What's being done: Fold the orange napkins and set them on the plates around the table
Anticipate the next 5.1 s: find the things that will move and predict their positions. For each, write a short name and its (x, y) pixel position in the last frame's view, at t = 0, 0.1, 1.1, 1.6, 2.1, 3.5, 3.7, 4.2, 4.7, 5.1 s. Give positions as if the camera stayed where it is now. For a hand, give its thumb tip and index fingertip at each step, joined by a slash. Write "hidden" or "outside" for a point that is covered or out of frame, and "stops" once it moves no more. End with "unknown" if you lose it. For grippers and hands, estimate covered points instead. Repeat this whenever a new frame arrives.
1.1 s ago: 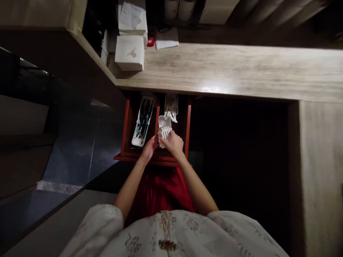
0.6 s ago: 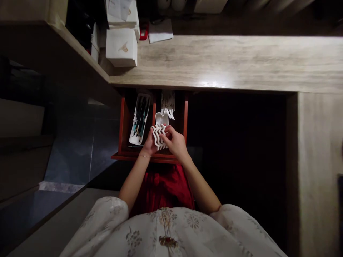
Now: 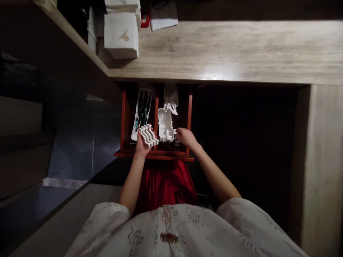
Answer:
left hand: (139, 129)/(149, 125) (137, 131)/(148, 126) (142, 126)/(150, 126) (144, 126)/(154, 124) (135, 136)/(145, 131) (140, 135)/(152, 131) (143, 135)/(153, 131) (146, 134)/(156, 130) (146, 133)/(156, 130) (138, 134)/(149, 129)
right hand: (175, 133)/(175, 131) (171, 136)/(171, 134) (156, 125)/(162, 126) (155, 120)/(158, 120) (158, 131)/(156, 124) (176, 130)/(173, 128) (177, 130)/(175, 131) (164, 128)/(165, 126) (171, 126)/(170, 123) (176, 138)/(176, 133)

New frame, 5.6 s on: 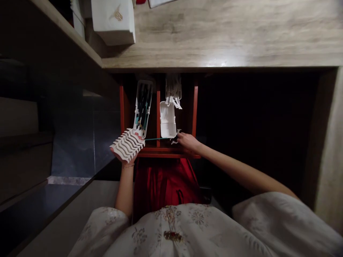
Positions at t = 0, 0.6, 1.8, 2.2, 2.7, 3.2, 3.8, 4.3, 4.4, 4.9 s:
stack of white wavy chopstick rests: (128, 146) (118, 150) outside outside outside outside outside outside outside outside
left hand: (116, 142)/(129, 132) (105, 147)/(120, 136) outside outside outside outside outside outside outside outside
right hand: (180, 141)/(180, 143) (175, 138)/(175, 139) outside outside outside outside outside outside outside outside

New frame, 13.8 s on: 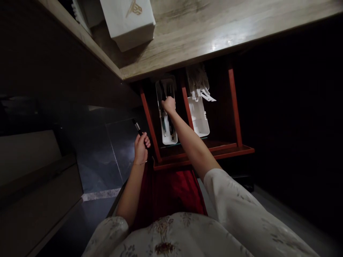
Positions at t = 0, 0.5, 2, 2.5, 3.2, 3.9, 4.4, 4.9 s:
bundle of black chopsticks: (143, 136) (167, 115) (171, 132) (151, 127) (133, 129) (135, 131) (140, 128) (133, 131)
left hand: (147, 132)/(145, 135) (157, 120)/(160, 120) (178, 140)/(177, 139) (156, 119)/(155, 117) (133, 120)/(134, 123) (137, 122)/(136, 124) (143, 120)/(142, 122) (133, 122)/(133, 131)
right hand: (164, 101)/(165, 101) (156, 120)/(161, 121) (172, 101)/(167, 100) (164, 123)/(162, 119) (169, 125)/(169, 125) (164, 111)/(165, 112) (158, 125)/(159, 127) (164, 138)/(160, 141)

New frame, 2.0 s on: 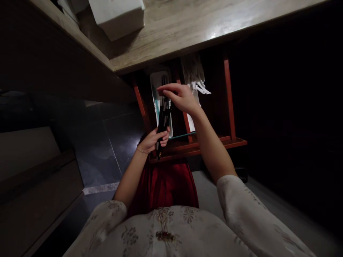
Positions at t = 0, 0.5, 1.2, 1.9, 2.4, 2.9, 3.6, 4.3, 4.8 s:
bundle of black chopsticks: (163, 124) (144, 120) (125, 122) (127, 123) (132, 120) (126, 124) (125, 127) (133, 124) (97, 127)
left hand: (169, 131)/(169, 131) (148, 112)/(147, 109) (125, 112)/(126, 115) (130, 114)/(129, 116) (136, 112)/(135, 115) (124, 114)/(126, 123) (137, 126)/(134, 128) (133, 114)/(136, 116) (112, 124)/(120, 133)
right hand: (163, 92)/(159, 91) (156, 115)/(154, 112) (164, 118)/(164, 119) (159, 104)/(161, 105) (151, 118)/(153, 120) (158, 131)/(154, 134) (146, 135)/(145, 138) (165, 124)/(152, 124) (165, 140)/(159, 141)

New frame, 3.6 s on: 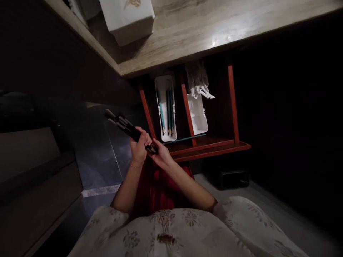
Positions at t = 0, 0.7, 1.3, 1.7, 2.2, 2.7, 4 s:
bundle of black chopsticks: (132, 131) (140, 128) (111, 133) (66, 147) (11, 164) outside outside
red wooden drawer: (189, 115) (189, 115) (189, 115) (191, 111) (196, 68) hidden hidden
left hand: (146, 131)/(142, 133) (142, 120)/(145, 121) (127, 131)/(132, 138) (94, 136)/(96, 145) (34, 143)/(53, 150) unknown
right hand: (152, 139)/(151, 142) (171, 128)/(159, 129) (171, 145)/(165, 145) (174, 150)/(172, 151) (163, 106)/(161, 104) outside outside

